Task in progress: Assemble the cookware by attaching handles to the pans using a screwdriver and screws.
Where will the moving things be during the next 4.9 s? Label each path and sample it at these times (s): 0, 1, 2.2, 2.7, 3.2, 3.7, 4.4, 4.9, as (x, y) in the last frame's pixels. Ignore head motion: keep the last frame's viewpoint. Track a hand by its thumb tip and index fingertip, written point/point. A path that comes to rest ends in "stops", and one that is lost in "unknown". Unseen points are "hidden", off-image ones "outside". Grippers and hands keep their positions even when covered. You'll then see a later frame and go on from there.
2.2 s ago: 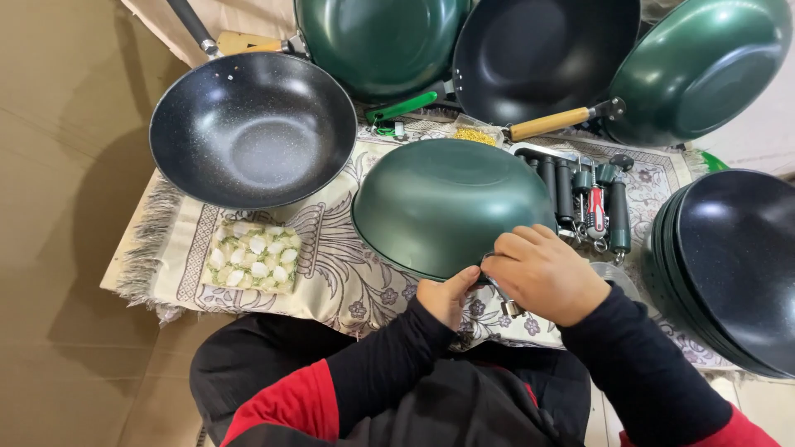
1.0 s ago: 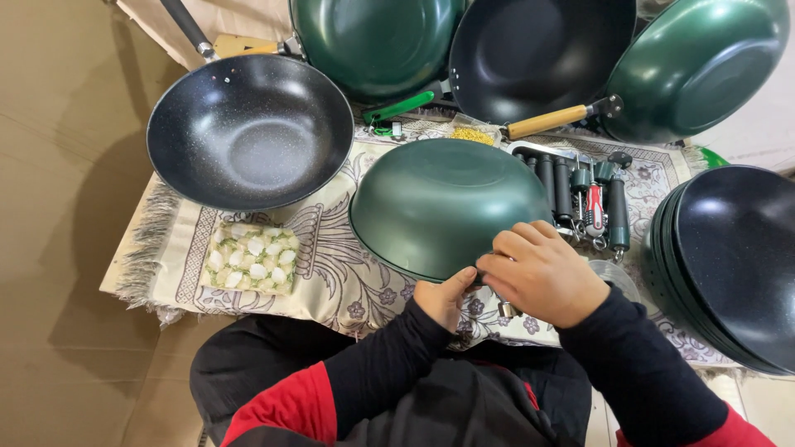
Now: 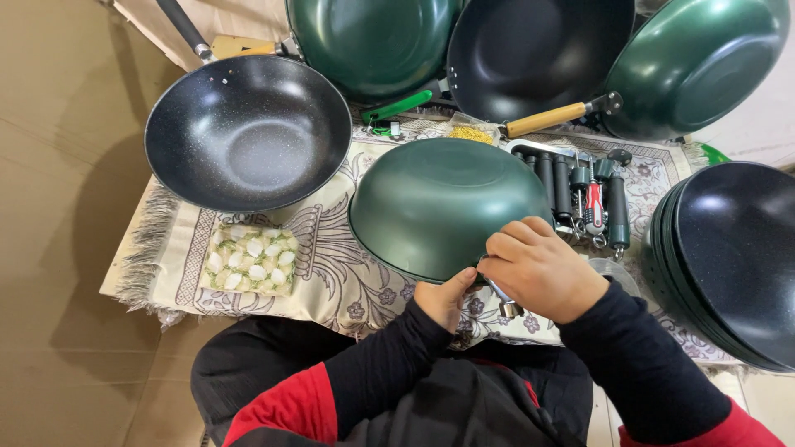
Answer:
green wok with black interior and metal bracket: (450, 207) (456, 210) (455, 217) (459, 219) (455, 235) (461, 240) (421, 261) (405, 265)
left hand: (479, 264)/(467, 249) (468, 266)/(449, 249) (463, 271)/(439, 248) (410, 309)/(398, 283) (352, 223)/(337, 203) (352, 189)/(356, 175) (346, 169)/(348, 150) (350, 178)/(349, 161)
right hand: (482, 261)/(498, 272) (506, 290)/(496, 259) (511, 272)/(493, 241) (508, 267)/(496, 233) (541, 269)/(538, 239) (566, 264)/(577, 241) (502, 290)/(497, 276) (482, 284)/(479, 283)

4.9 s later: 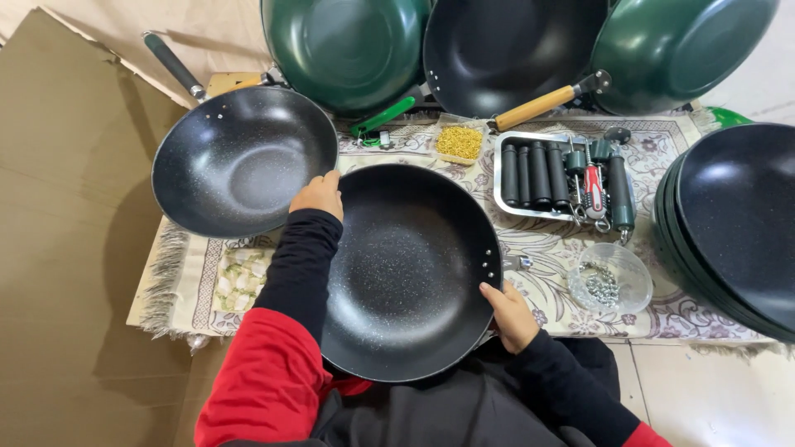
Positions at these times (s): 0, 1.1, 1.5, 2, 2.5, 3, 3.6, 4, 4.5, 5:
green wok with black interior and metal bracket: (396, 271) (341, 273) (328, 283) (348, 278) (371, 288) (385, 315) (403, 319) (420, 319) (438, 316) (461, 309)
red and white screwdriver: (593, 184) (593, 184) (532, 184) (556, 176) (615, 224) (556, 276) (463, 299) (460, 285) (468, 269) (469, 260)
left hand: (338, 191)/(336, 175) (462, 299)/(466, 288) (448, 288)/(463, 282) (518, 369)/(525, 338) (468, 278)/(497, 255) (481, 272)/(479, 265) (487, 249)/(486, 249) (469, 222)/(472, 216) (450, 202)/(438, 202) (401, 214)/(391, 217)
right hand: (480, 281)/(478, 281) (549, 206)/(549, 206) (536, 212)/(547, 199) (592, 182)/(599, 172) (699, 238)/(682, 237) (600, 322)/(597, 294) (484, 355)/(491, 329) (482, 324)/(489, 306) (514, 301)/(525, 288) (496, 288)/(497, 259)

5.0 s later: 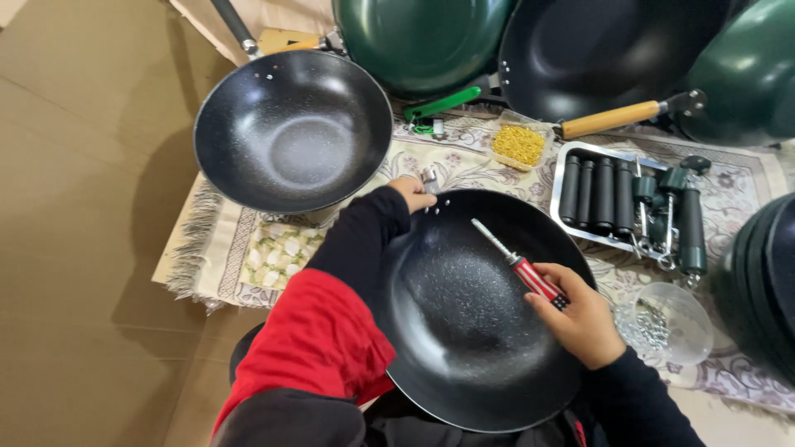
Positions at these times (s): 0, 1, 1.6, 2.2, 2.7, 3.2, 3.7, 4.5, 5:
red and white screwdriver: (525, 269) (467, 246) (466, 246) (468, 248) (466, 248) (464, 252) (471, 254) (455, 258) (453, 257)
left hand: (435, 201)/(424, 202) (413, 213)/(410, 216) (417, 213)/(415, 214) (419, 213)/(420, 212) (417, 215)/(419, 212) (419, 214)/(421, 212) (420, 215)/(413, 220) (415, 215)/(407, 223) (415, 215)/(407, 223)
right hand: (532, 298)/(537, 267) (477, 269)/(477, 245) (480, 268)/(486, 253) (481, 271)/(484, 256) (473, 267)/(482, 255) (471, 274)/(477, 258) (476, 279)/(483, 259) (471, 288)/(472, 265) (458, 278)/(465, 255)

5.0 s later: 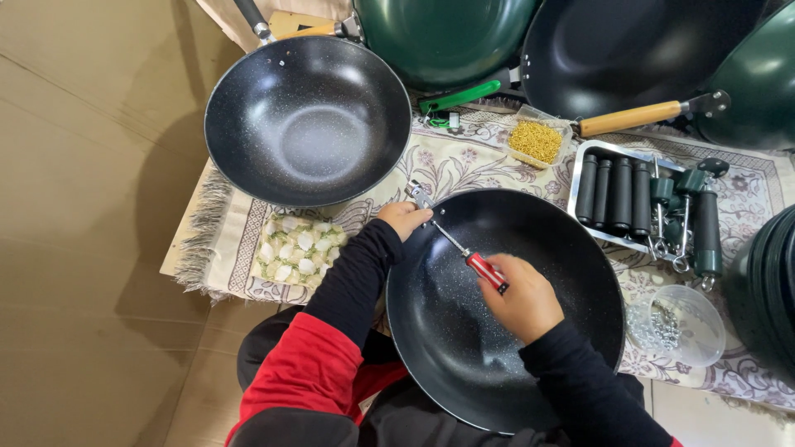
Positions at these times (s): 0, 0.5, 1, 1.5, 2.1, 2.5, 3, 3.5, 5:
green wok with black interior and metal bracket: (503, 310) (504, 309) (505, 305) (505, 307) (508, 307) (506, 305) (499, 305) (505, 298) (492, 282)
red and white screwdriver: (476, 262) (476, 261) (476, 262) (471, 262) (472, 263) (475, 265) (581, 268) (632, 184) (643, 203)
left hand: (432, 215)/(423, 222) (432, 212)/(423, 221) (425, 217)/(418, 219) (423, 214)/(419, 221) (425, 216)/(419, 223) (424, 217)/(419, 223) (417, 219)/(404, 202) (591, 230)/(598, 203) (399, 260)/(405, 224)
right hand: (480, 283)/(487, 260) (483, 281)/(489, 267) (486, 285)/(486, 263) (481, 283)/(481, 263) (478, 274)/(487, 260) (477, 279)/(480, 266) (551, 291)/(557, 262) (599, 203)/(606, 186) (575, 239)/(587, 223)

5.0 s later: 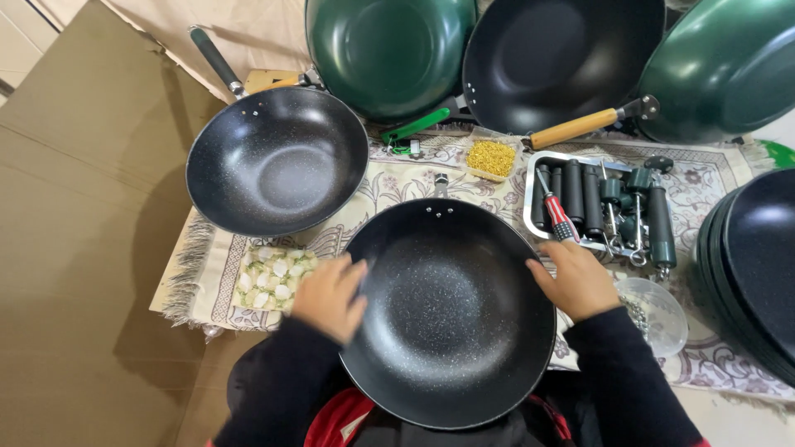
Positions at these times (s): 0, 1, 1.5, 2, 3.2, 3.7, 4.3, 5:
green wok with black interior and metal bracket: (446, 313) (423, 330) (407, 311) (393, 299) (356, 296) (351, 302) (352, 285) (361, 279)
black cylindrical pan handle: (591, 202) (591, 202) (591, 202) (591, 202) (591, 202) (591, 202) (547, 207) (570, 329)
left hand: (365, 299)/(366, 264) (405, 285)/(412, 246) (457, 271)/(469, 233) (535, 424)/(544, 412) (444, 354)/(474, 373) (447, 356)/(464, 349) (463, 315)/(480, 326) (494, 323)/(487, 317)
right hand: (531, 265)/(542, 248) (516, 288)/(527, 277) (495, 348)/(500, 334) (549, 346)/(543, 341) (614, 229)/(608, 225) (554, 230)/(560, 224) (557, 227)/(572, 205) (581, 365)/(589, 330)

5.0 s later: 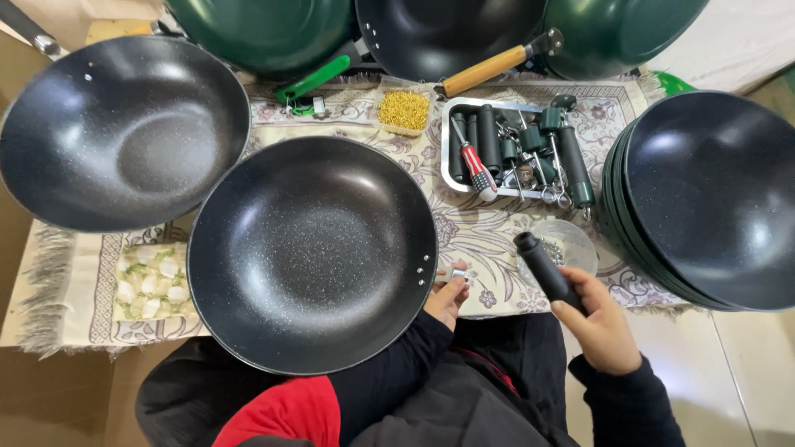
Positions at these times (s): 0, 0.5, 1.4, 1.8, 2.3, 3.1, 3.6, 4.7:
black cylindrical pan handle: (548, 274) (521, 304) (519, 282) (540, 284) (532, 292) (532, 298) (519, 302) (511, 285)
left hand: (461, 278)/(453, 273) (461, 276)/(456, 265) (463, 270)/(462, 257) (457, 269)/(448, 262) (459, 266)/(460, 255) (469, 274)/(472, 260) (475, 277)/(477, 261) (467, 277)/(468, 262)
right hand: (555, 306)/(558, 270) (535, 324)/(531, 292) (526, 308)/(534, 278) (546, 305)/(556, 278) (544, 311)/(534, 285) (544, 316)/(544, 290) (525, 313)/(528, 290) (537, 302)/(526, 275)

